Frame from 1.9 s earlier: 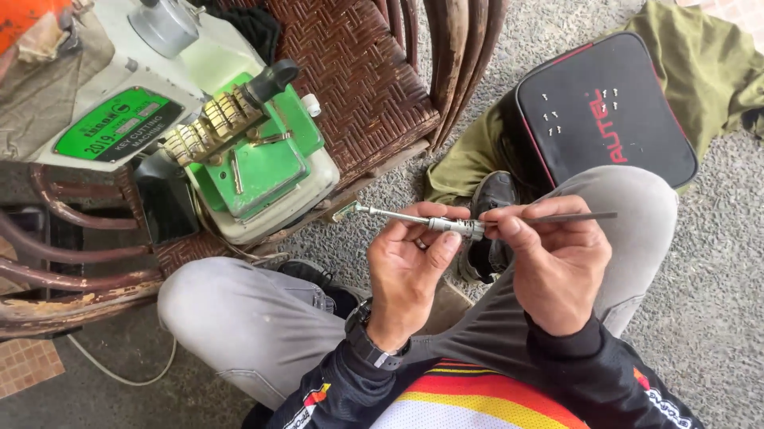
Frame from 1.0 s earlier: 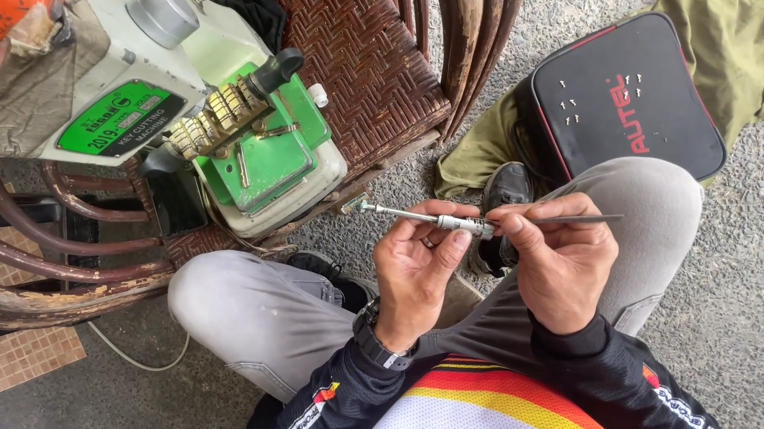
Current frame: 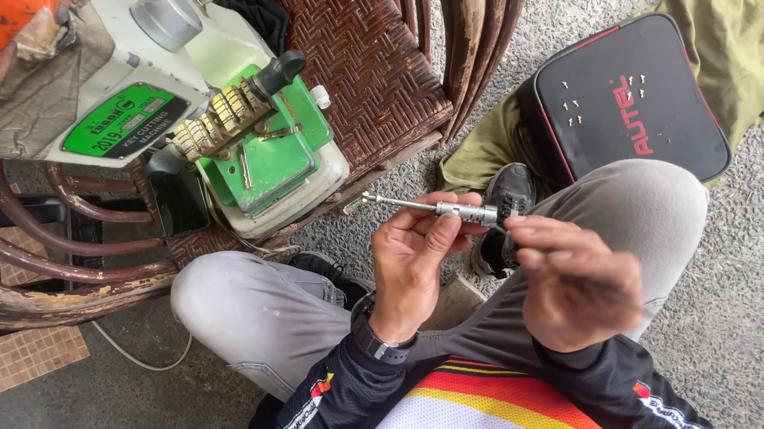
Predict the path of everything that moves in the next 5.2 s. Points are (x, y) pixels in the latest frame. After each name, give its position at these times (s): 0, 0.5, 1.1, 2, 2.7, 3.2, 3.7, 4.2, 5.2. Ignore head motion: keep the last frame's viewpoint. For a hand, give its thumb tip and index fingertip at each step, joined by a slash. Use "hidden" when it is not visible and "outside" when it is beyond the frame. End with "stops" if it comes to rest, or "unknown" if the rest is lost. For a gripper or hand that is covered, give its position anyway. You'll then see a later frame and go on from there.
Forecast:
silver lock cylinder with long shaft: (442, 209) (460, 206) (461, 205) (457, 201) (487, 163) (478, 170) (442, 203) (439, 184) (416, 210)
thin metal tweezers: (573, 272) (557, 295) (546, 304) hidden (524, 180) (639, 71) hidden hidden hidden
left hand: (453, 217)/(459, 202) (475, 216)/(470, 197) (477, 216)/(472, 196) (464, 211)/(463, 167) (494, 178)/(488, 131) (482, 178)/(479, 139) (448, 208)/(443, 180) (438, 193)/(450, 166) (426, 228)/(420, 202)
right hand: (526, 256)/(552, 258) (506, 248)/(523, 262) (497, 251)/(510, 255) (554, 211)/(524, 220) (520, 179)/(512, 172) (630, 81)/(624, 71) (558, 83)/(557, 84) (555, 87)/(556, 81) (611, 123)/(617, 112)

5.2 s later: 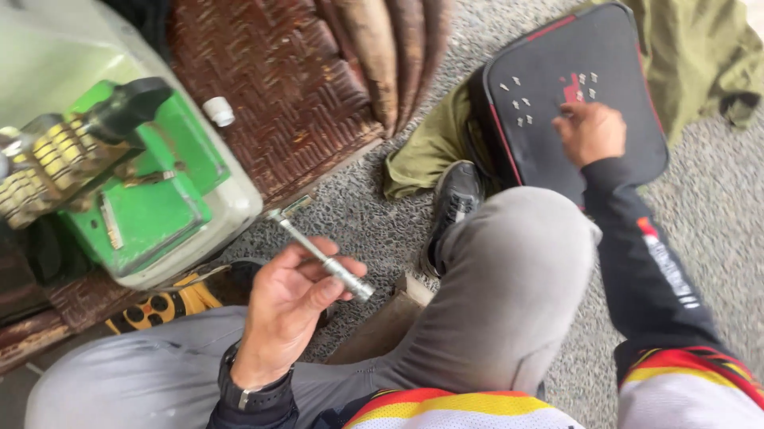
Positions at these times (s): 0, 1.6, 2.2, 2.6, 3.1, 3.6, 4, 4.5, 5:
silver lock cylinder with long shaft: (330, 263) outside outside (132, 362) (167, 299) (176, 287) (186, 282) (230, 336) (256, 330)
locking pliers gripping a key blade: hidden (456, 340) (383, 366) (347, 357) (340, 332) (339, 328) (315, 353) outside outside
left hand: (339, 286)/(336, 250) outside/(117, 423) outside (188, 395)/(154, 346) (171, 335)/(197, 288) (189, 320)/(202, 282) (180, 324)/(222, 274) (235, 415)/(260, 336) (255, 404)/(286, 339)
right hand: (556, 121)/(562, 109) (517, 391)/(479, 324) (432, 395)/(375, 347) (371, 384)/(336, 340) (349, 369)/(328, 308) (352, 365)/(339, 325) (322, 399)/(314, 329) outside/(341, 385) outside/(334, 403)

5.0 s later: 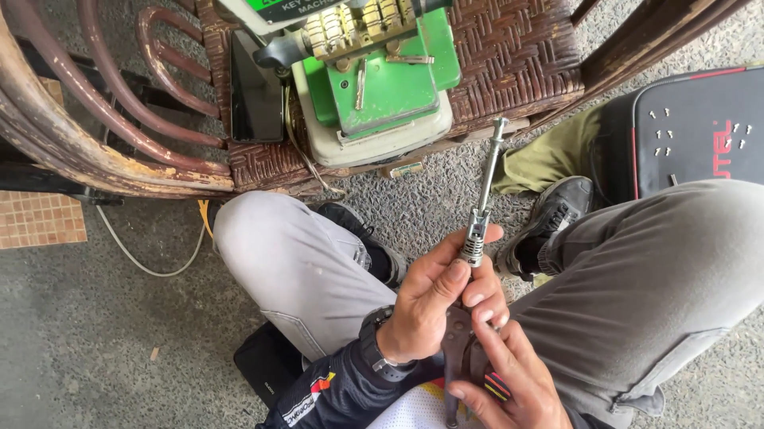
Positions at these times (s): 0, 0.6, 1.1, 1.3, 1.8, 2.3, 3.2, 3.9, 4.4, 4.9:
silver lock cylinder with long shaft: (481, 209) (449, 196) (468, 169) (477, 179) (494, 193) (473, 226) (472, 252) (475, 250) (471, 247) (468, 247)
thin metal tweezers: (673, 180) (673, 180) (673, 180) (673, 180) (673, 193) (656, 213) (564, 321) (571, 309) (552, 305) (553, 287)
locking pliers gripping a key blade: (463, 352) (453, 333) (470, 315) (475, 315) (491, 338) (467, 369) (461, 393) (468, 396) (467, 392) (467, 389)
left hand: (464, 270)/(497, 228) (439, 251)/(467, 217) (453, 226)/(478, 194) (463, 232)/(485, 201) (482, 246)/(506, 221) (460, 269)/(490, 262) (459, 296)/(488, 293) (464, 294)/(497, 290) (465, 292)/(491, 293) (460, 290)/(492, 282)
right hand: (453, 391)/(482, 318) outside/(662, 381) outside outside (675, 211)/(682, 211) (724, 261)/(723, 265) (516, 299)/(542, 305) (513, 284)/(552, 298) (501, 275)/(536, 292) (502, 264)/(534, 287)

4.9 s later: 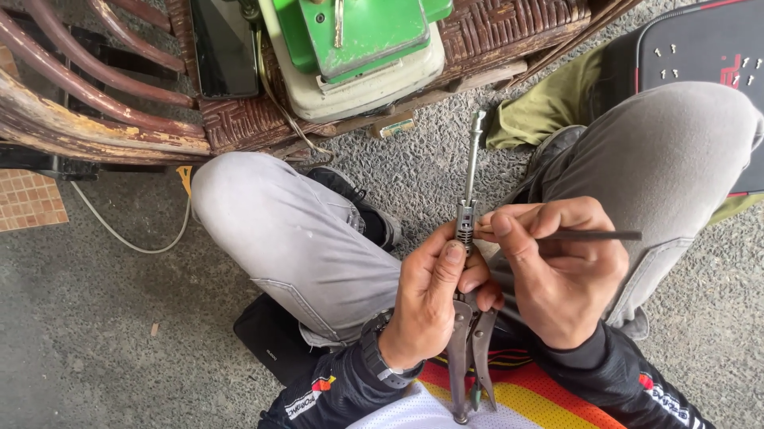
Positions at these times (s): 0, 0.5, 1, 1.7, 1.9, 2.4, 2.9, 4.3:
silver lock cylinder with long shaft: (467, 200) (463, 200) (463, 204) (447, 196) (449, 200) (457, 208) (453, 206) (401, 203)
thin metal tweezers: (561, 236) (557, 222) (556, 231) (578, 212) (572, 235) (562, 248) (544, 251) hidden
locking pliers gripping a key blade: (469, 347) (468, 342) (467, 345) (459, 337) (458, 339) (462, 346) (461, 346) (436, 333)
left hand: (460, 246)/(493, 237) (456, 244)/(489, 238) (455, 244)/(488, 234) (440, 245)/(470, 233) (438, 247)/(474, 236) (445, 254)/(478, 245) (447, 249)/(479, 246) (400, 242)/(428, 230)
right hand: (504, 216)/(538, 238) (502, 214)/(541, 229) (509, 219)/(546, 236) (538, 207)/(575, 219) (516, 239)/(559, 244) (503, 240)/(546, 258) (491, 237)/(528, 254) (699, 250)/(669, 224)

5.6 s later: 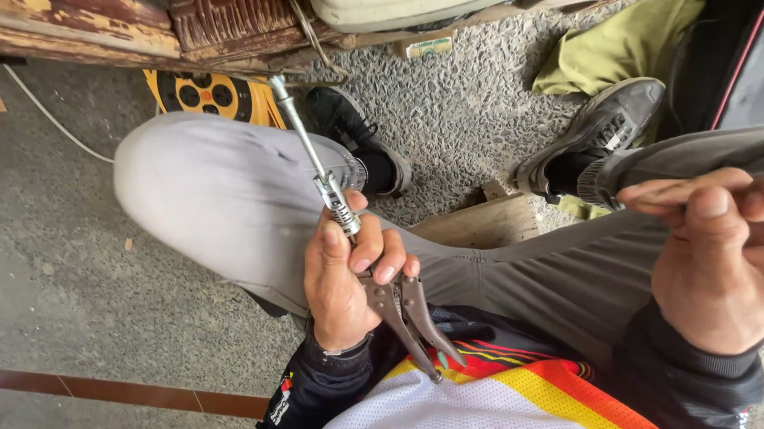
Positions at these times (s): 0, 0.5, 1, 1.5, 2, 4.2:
silver lock cylinder with long shaft: (325, 179) (286, 188) (245, 202) (260, 183) (306, 175) (722, 138)
locking pliers gripping a key blade: (403, 312) (376, 314) (340, 330) (353, 324) (386, 318) (562, 348)
left hand: (330, 227)/(365, 208) (296, 238)/(329, 215) (254, 253)/(294, 225) (272, 240)/(311, 213) (321, 218)/(350, 205) (652, 215)/(692, 210)
right hand: (715, 186)/(725, 199) (544, 163)/(534, 151) (443, 110)/(441, 108) (447, 115)/(437, 109) (490, 122)/(491, 120) outside

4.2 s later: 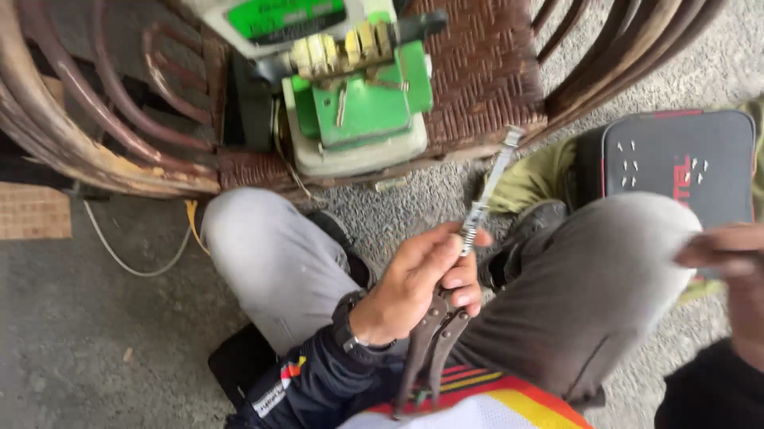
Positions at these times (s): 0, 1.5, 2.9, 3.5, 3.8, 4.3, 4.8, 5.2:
silver lock cylinder with long shaft: (481, 205) (526, 292) (523, 294) (540, 290) (533, 288) (520, 294) (536, 290) (536, 286)
thin metal tweezers: hidden (571, 306) (564, 305) (562, 260) (573, 268) (549, 299) (557, 268) (576, 247)
left hand: (458, 244)/(490, 245) (534, 277)/(530, 305) (534, 280)/(528, 305) (537, 279)/(531, 307) (535, 277)/(531, 305) (538, 278)/(529, 302) (542, 283)/(549, 304) (532, 277)/(530, 305)
right hand: (747, 263)/(687, 266) (561, 294)/(548, 302) (566, 293)/(541, 300) (546, 283)/(539, 275) (555, 287)/(543, 277) (556, 287)/(536, 301) (548, 283)/(535, 285) (571, 282)/(568, 276)

